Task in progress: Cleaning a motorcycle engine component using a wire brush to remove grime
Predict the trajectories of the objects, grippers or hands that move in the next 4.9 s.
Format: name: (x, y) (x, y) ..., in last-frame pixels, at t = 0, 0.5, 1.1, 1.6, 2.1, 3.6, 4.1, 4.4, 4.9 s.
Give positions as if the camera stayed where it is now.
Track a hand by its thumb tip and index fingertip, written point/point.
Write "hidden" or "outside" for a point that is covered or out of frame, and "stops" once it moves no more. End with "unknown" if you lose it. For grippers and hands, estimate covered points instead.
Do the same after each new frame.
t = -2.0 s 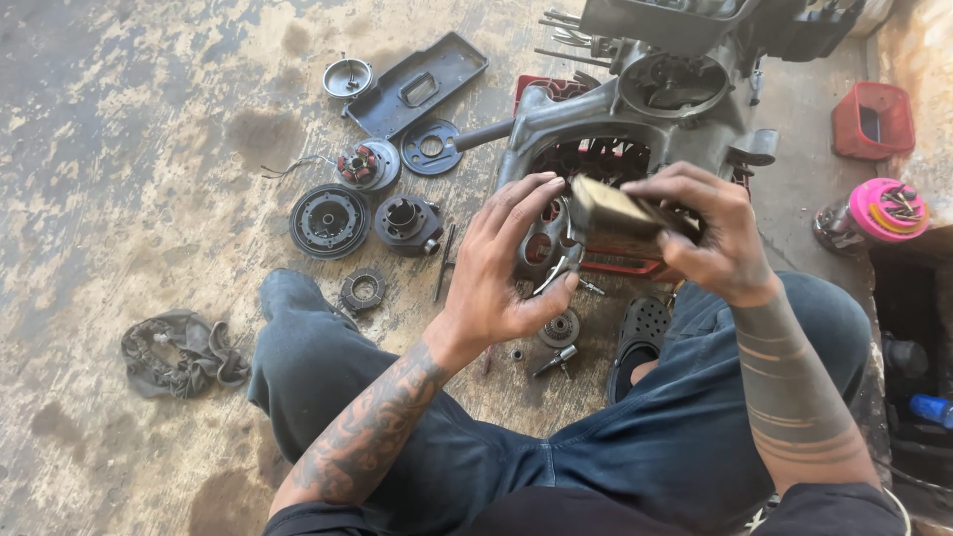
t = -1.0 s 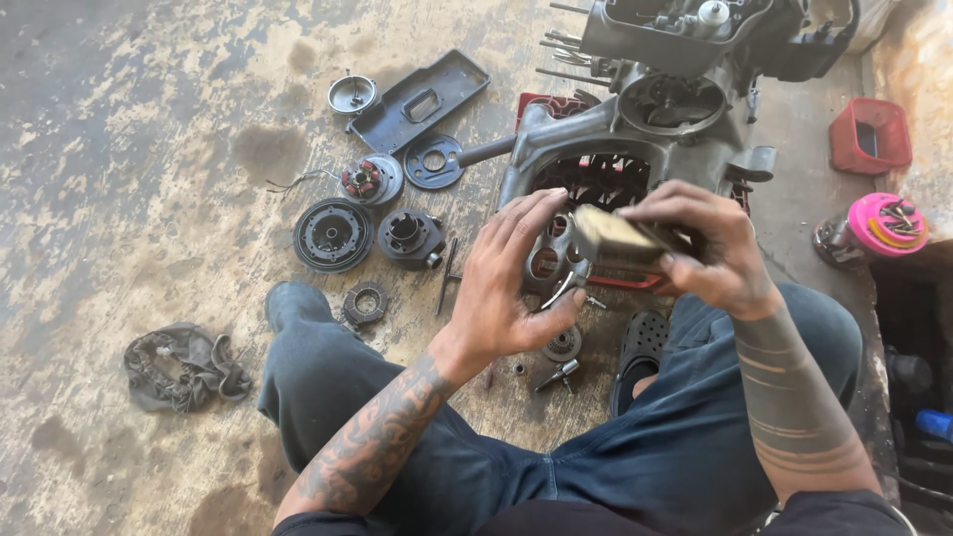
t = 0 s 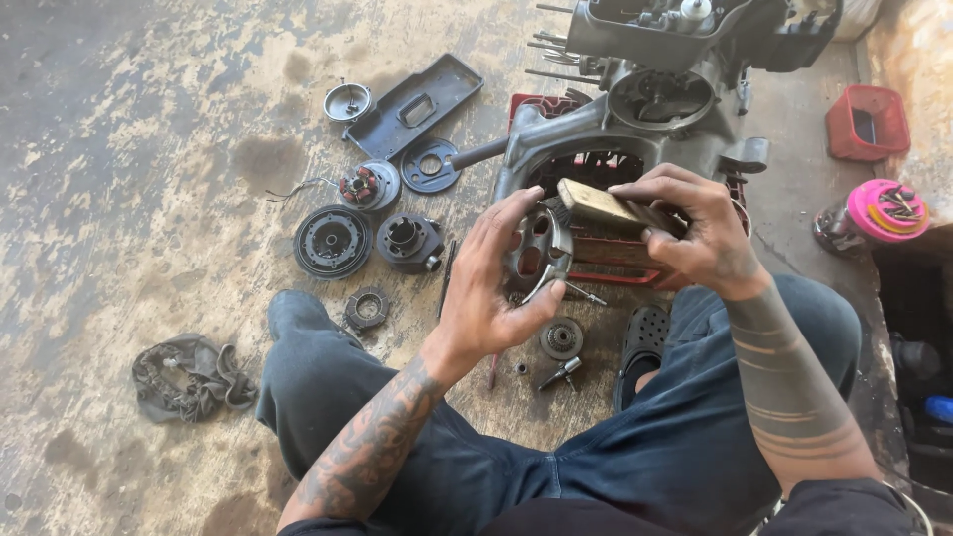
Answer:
round metal clutch basket with holes: (536, 252) (525, 247) (510, 258) (506, 256) (510, 237) (471, 341) (608, 243) (634, 157) (666, 126)
wooden wire brush: (616, 211) (611, 208) (597, 222) (586, 229) (589, 238) (847, 134) (880, 107) (907, 132) (892, 161)
left hand: (562, 292)/(536, 191) (543, 282)/(523, 184) (480, 229)/(519, 201) (476, 229)/(513, 208) (493, 230)/(517, 181) (452, 317)/(475, 310) (637, 277)/(594, 197) (651, 181)/(637, 111) (682, 143)/(671, 100)
right hand: (645, 236)/(618, 195) (641, 244)/(616, 200) (626, 245)/(600, 202) (609, 254)/(590, 210) (619, 266)/(594, 218) (854, 172)/(862, 125) (883, 152)/(901, 96) (923, 187)/(934, 123) (912, 213)/(931, 149)

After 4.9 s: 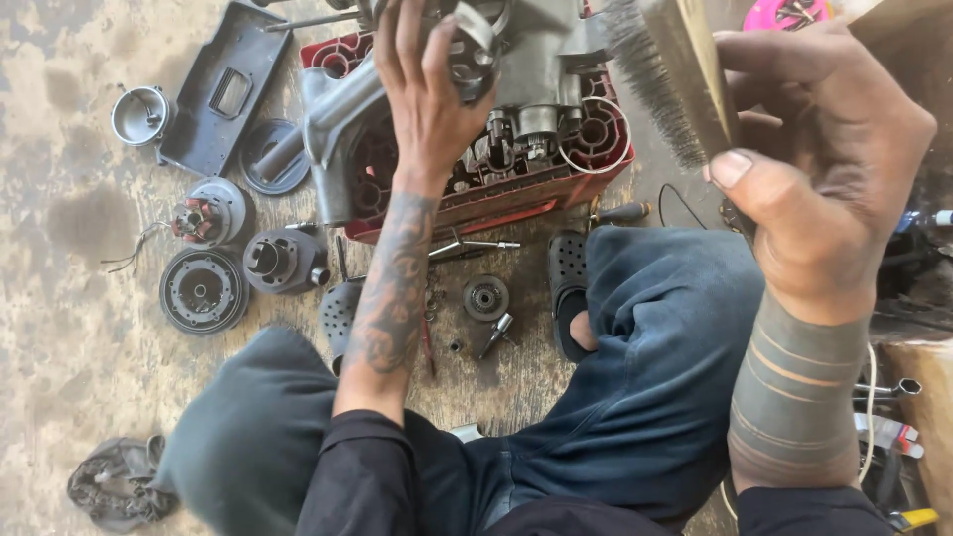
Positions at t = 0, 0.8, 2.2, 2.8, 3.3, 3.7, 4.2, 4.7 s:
round metal clutch basket with holes: (463, 52) (452, 26) (447, 26) (444, 20) (442, 23) (447, 36) (478, 73) (576, 24)
wooden wire brush: (682, 82) (730, 103) (701, 102) (715, 105) (702, 110) (701, 106) (686, 103) (663, 29)
left hand: (498, 62)/(444, 22) (498, 31)/(420, 5) (493, 47)/(426, 11) (499, 29)/(393, 9) (505, 42)/(391, 27) (497, 60)/(399, 37) (430, 110)/(467, 106) outside
right hand: (721, 160)/(730, 46) (768, 194)/(781, 83) (739, 193)/(743, 82) (745, 190)/(752, 81) (730, 190)/(739, 85) (733, 192)/(740, 87) (719, 187)/(727, 77) (648, 113)/(685, 13)

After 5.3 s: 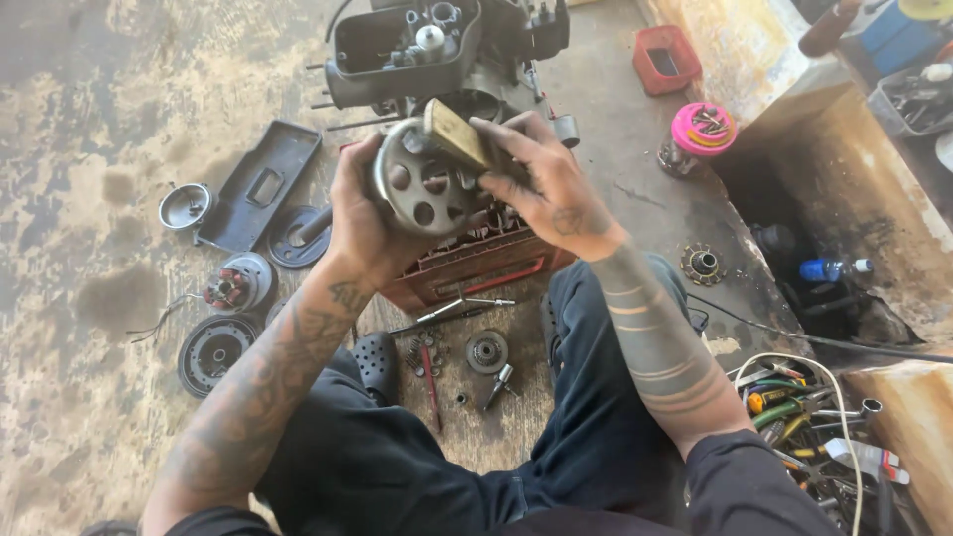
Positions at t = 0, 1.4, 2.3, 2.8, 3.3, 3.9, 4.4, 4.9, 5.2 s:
round metal clutch basket with holes: (426, 179) (391, 145) (384, 158) (410, 159) (415, 164) (394, 155) (394, 146) stops
wooden wire brush: (469, 143) (422, 157) (408, 169) (432, 135) (473, 96) (437, 159) (420, 180) (431, 161) (434, 171)
left hand: (371, 130)/(430, 138) (338, 121)/(398, 114) (347, 134)/(400, 123) (361, 128)/(413, 131) (357, 130)/(413, 125) (349, 129)/(408, 124) (341, 124)/(396, 120) (330, 122)/(401, 117) (346, 116)/(400, 117)
right hand: (478, 179)/(473, 122) (426, 173)/(403, 146) (440, 188)/(377, 196) (436, 166)/(400, 143) (483, 109)/(455, 78) (444, 180)/(405, 173) (448, 196)/(387, 215) (448, 170)/(399, 173) (442, 197)/(404, 180)

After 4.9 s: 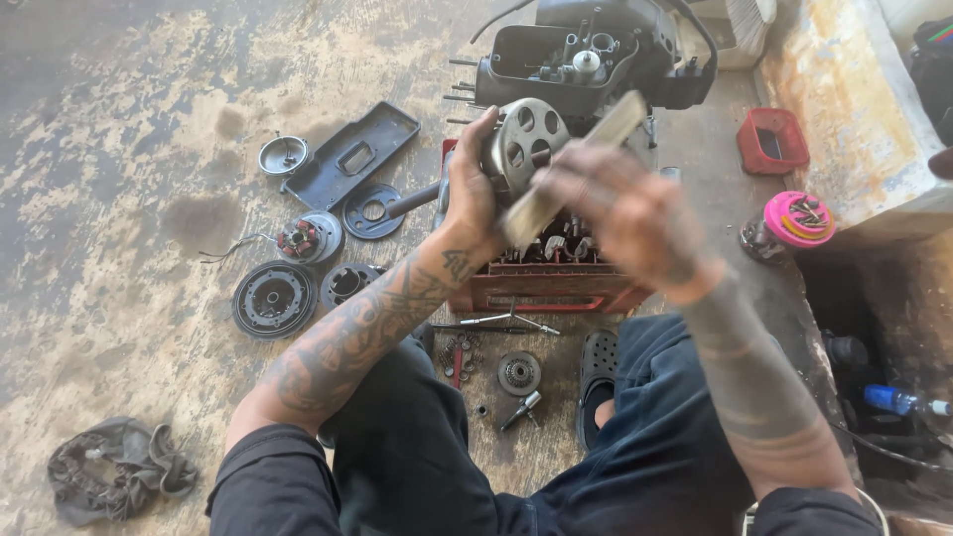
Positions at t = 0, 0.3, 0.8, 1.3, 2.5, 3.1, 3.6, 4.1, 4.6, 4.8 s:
round metal clutch basket with holes: (526, 146) (530, 146) (519, 144) (516, 155) (522, 151) (540, 172) (529, 163) stops
wooden wire brush: (573, 170) (573, 180) (545, 184) (575, 166) (566, 177) (613, 146) (579, 180) (561, 195) (598, 169) (597, 168)
left hand: (491, 110)/(553, 123) (510, 108)/(547, 123) (491, 120)/(540, 132) (488, 113)/(526, 132) (493, 112)/(540, 124) (505, 125)/(548, 134) (493, 127)/(544, 136) (495, 125)/(550, 140) stops
right hand: (585, 184)/(541, 173) (570, 206)/(542, 181) (546, 219)/(511, 200) (570, 185)/(551, 159) (588, 188)/(539, 177) (599, 167)/(599, 124) (605, 189)/(550, 185) (584, 207)/(530, 203) (604, 178)/(571, 159) (620, 188)/(573, 164)

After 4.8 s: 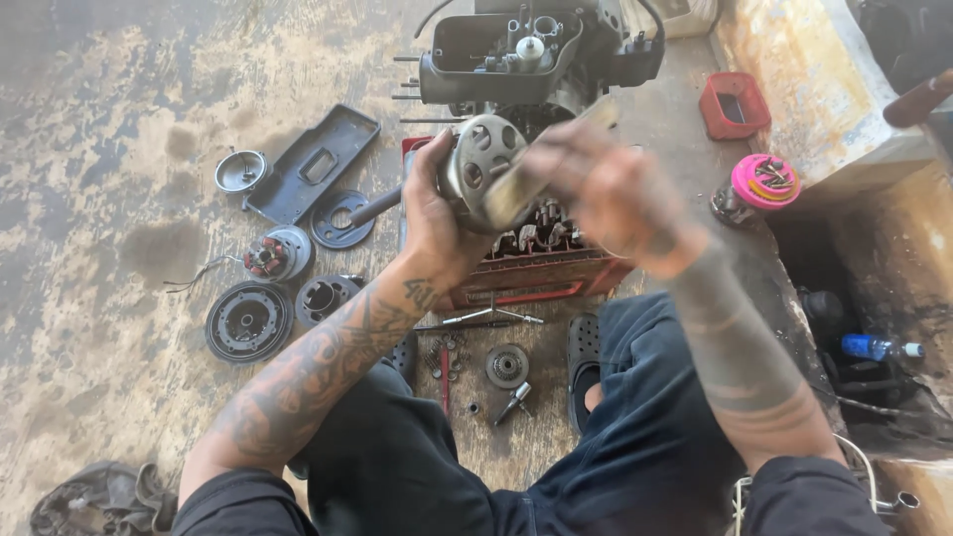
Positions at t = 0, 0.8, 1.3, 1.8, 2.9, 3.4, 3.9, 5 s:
round metal clutch basket with holes: (484, 168) (486, 164) (475, 161) (476, 160) (462, 155) (467, 160) (480, 166) (468, 149)
wooden wire brush: (549, 161) (555, 162) (511, 202) (546, 161) (495, 212) (537, 167) (568, 138) (529, 163)
left hand: (444, 130)/(496, 135) (441, 118)/(487, 128) (435, 126)/(473, 142) (429, 121)/(479, 125) (415, 115)/(462, 128) (423, 113)/(470, 130) (435, 116)/(487, 127) (423, 116)/(475, 124)
right hand: (576, 179)/(524, 160) (557, 181)/(531, 157) (516, 233)/(483, 216) (567, 166)/(513, 154) (508, 241)/(472, 218) (532, 188)/(502, 169) (571, 160)/(547, 128) (541, 173)/(497, 170)

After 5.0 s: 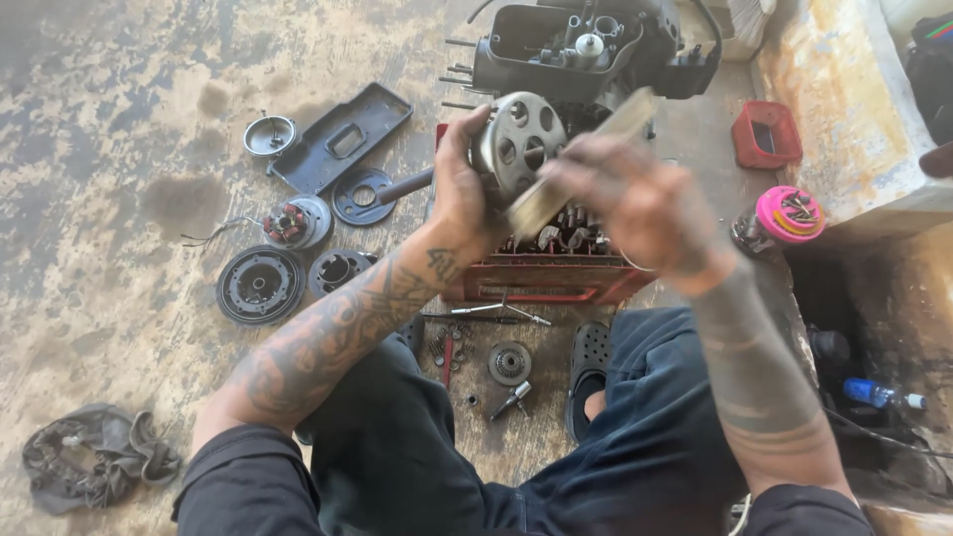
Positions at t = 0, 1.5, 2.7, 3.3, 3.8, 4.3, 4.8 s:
round metal clutch basket with holes: (520, 144) (535, 149) (531, 180) (532, 165) (545, 176) (543, 178) (537, 165)
wooden wire brush: (581, 164) (588, 167) (591, 164) (573, 190) (624, 149) (604, 162) (560, 192)
left hand: (483, 106)/(529, 121) (501, 114)/(547, 123) (507, 126)/(545, 153) (509, 128)/(543, 138) (511, 123)/(555, 136) (513, 125)/(551, 149) (508, 132)/(546, 151)
right hand: (591, 175)/(549, 167) (599, 179)/(564, 157) (587, 186)/(557, 162) (590, 192)/(550, 175) (625, 165)/(617, 121) (605, 174)/(584, 150) (561, 221)/(523, 216)

